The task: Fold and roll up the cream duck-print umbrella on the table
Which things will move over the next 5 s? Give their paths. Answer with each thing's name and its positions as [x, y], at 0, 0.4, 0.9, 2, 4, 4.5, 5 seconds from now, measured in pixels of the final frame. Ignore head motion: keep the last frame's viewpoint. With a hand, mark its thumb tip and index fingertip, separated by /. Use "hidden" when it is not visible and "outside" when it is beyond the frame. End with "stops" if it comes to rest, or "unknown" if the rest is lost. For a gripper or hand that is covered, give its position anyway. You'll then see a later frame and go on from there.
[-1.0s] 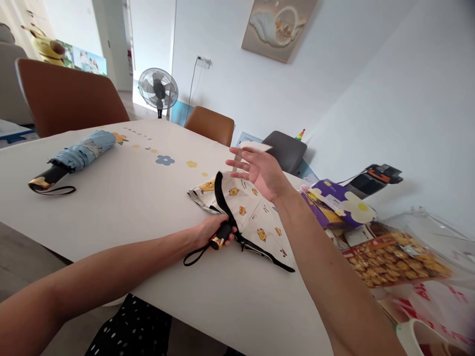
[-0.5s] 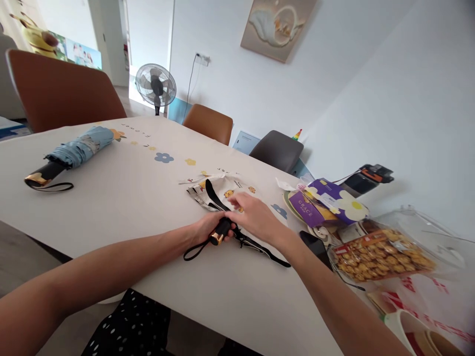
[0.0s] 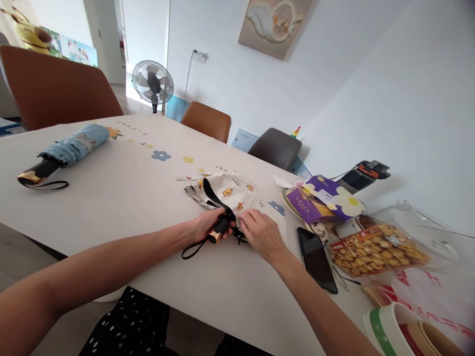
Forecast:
cream duck-print umbrella: [229, 198] [229, 198] [232, 198] [228, 201] [233, 196] [236, 206] [237, 205]
right hand: [247, 221]/[240, 220] [246, 220]/[240, 218] [234, 219]/[230, 213] [231, 193]/[230, 190] unknown

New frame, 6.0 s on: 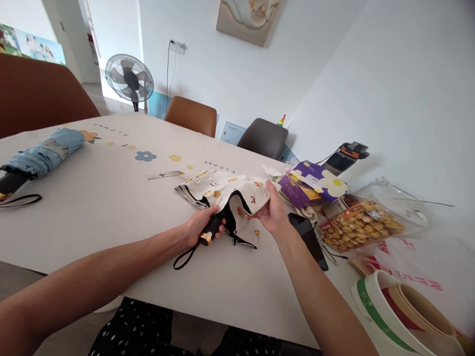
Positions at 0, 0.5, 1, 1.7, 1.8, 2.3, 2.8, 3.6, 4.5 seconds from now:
cream duck-print umbrella: [226, 193] [222, 193] [219, 200] [222, 197] [222, 202] [221, 198] [225, 190] [228, 186] [226, 192]
left hand: [220, 207]/[222, 217] [221, 209]/[223, 216] [221, 208]/[225, 217] [225, 210]/[224, 222] [225, 210]/[223, 221] [225, 210]/[226, 217] [217, 197]/[219, 203] [213, 195]/[215, 201] [216, 200]/[219, 211]
right hand: [264, 183]/[250, 185] [236, 159]/[235, 159] [214, 168]/[211, 176] [232, 169]/[231, 175] [213, 183]/[215, 191] [196, 186]/[194, 192] [256, 191]/[249, 194] [263, 202]/[261, 200] [233, 200]/[226, 203]

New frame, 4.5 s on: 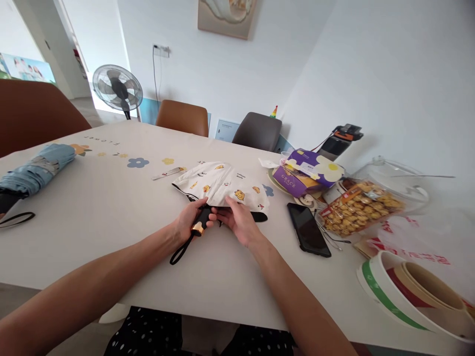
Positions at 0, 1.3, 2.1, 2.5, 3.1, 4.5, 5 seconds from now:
cream duck-print umbrella: [218, 189] [224, 184] [212, 180] [213, 180] [215, 181] [220, 188] [219, 187]
left hand: [209, 199]/[214, 209] [221, 217]/[215, 223] [213, 204]/[214, 206] [217, 207]/[215, 209] [220, 201]/[214, 209] [222, 205]/[214, 219] [217, 200]/[215, 210]
right hand: [225, 196]/[219, 200] [207, 194]/[210, 192] [228, 193]/[235, 172] [226, 199]/[213, 188] [226, 200]/[212, 191] [196, 171]/[192, 170] [260, 189]/[260, 193]

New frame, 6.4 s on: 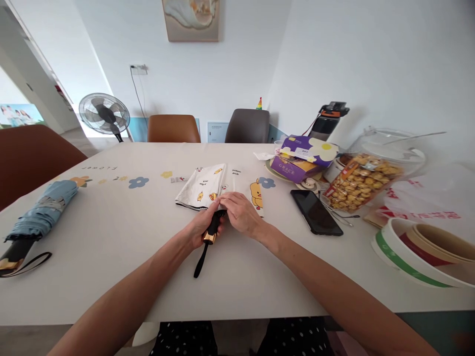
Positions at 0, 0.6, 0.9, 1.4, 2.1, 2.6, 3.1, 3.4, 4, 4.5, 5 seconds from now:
cream duck-print umbrella: [221, 189] [221, 191] [220, 189] [216, 189] [215, 189] [211, 190] [216, 189] [217, 189] [216, 189] [219, 190] [220, 186]
left hand: [220, 199]/[222, 214] [221, 203]/[222, 213] [221, 203]/[221, 212] [218, 202]/[220, 210] [216, 201]/[220, 208] [212, 202]/[217, 205] [216, 205]/[220, 209] [217, 203]/[221, 210] [214, 199]/[219, 207] [218, 200]/[221, 210] [216, 198]/[223, 208]
right hand: [229, 206]/[215, 203] [259, 195]/[261, 196] [255, 197]/[257, 199] [245, 204]/[250, 186] [219, 151]/[217, 150] [216, 173]/[214, 170] [229, 202]/[214, 196] [226, 208]/[212, 201] [253, 191]/[246, 185] [252, 192]/[256, 192] [250, 197]/[257, 204]

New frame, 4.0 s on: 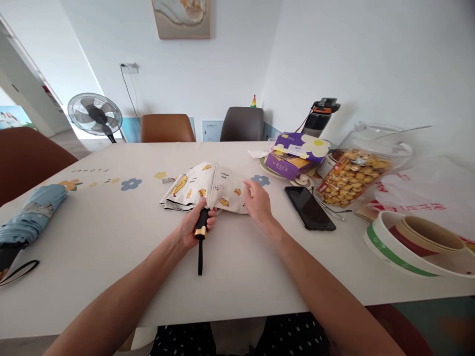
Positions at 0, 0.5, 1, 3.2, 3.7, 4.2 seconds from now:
cream duck-print umbrella: [209, 189] [212, 189] [213, 186] [214, 171] [215, 176] [200, 163]
left hand: [207, 198]/[213, 207] [211, 200]/[214, 209] [210, 198]/[216, 208] [204, 191]/[218, 207] [212, 200]/[219, 207] [182, 183]/[190, 187]
right hand: [246, 190]/[240, 184] [246, 190]/[251, 189] [244, 195]/[251, 202] [201, 182]/[201, 198] [202, 194]/[208, 201] [237, 180]/[236, 187]

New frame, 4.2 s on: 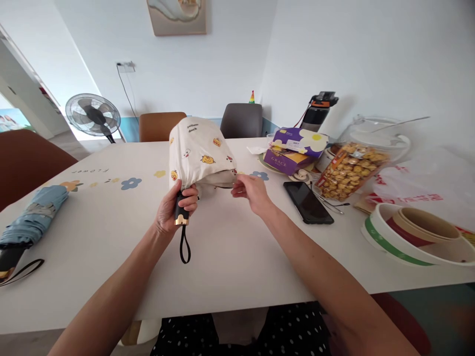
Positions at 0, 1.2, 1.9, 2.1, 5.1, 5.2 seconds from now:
cream duck-print umbrella: [197, 160] [202, 170] [221, 178] [224, 173] [241, 169] [241, 168]
left hand: [180, 181]/[189, 184] [213, 197]/[213, 214] [236, 228]/[233, 219] [219, 209]/[223, 213] unknown
right hand: [234, 176]/[234, 183] [216, 196]/[210, 211] [221, 200]/[218, 197] [233, 191]/[229, 193] [224, 207]/[227, 199] [224, 208]/[227, 199]

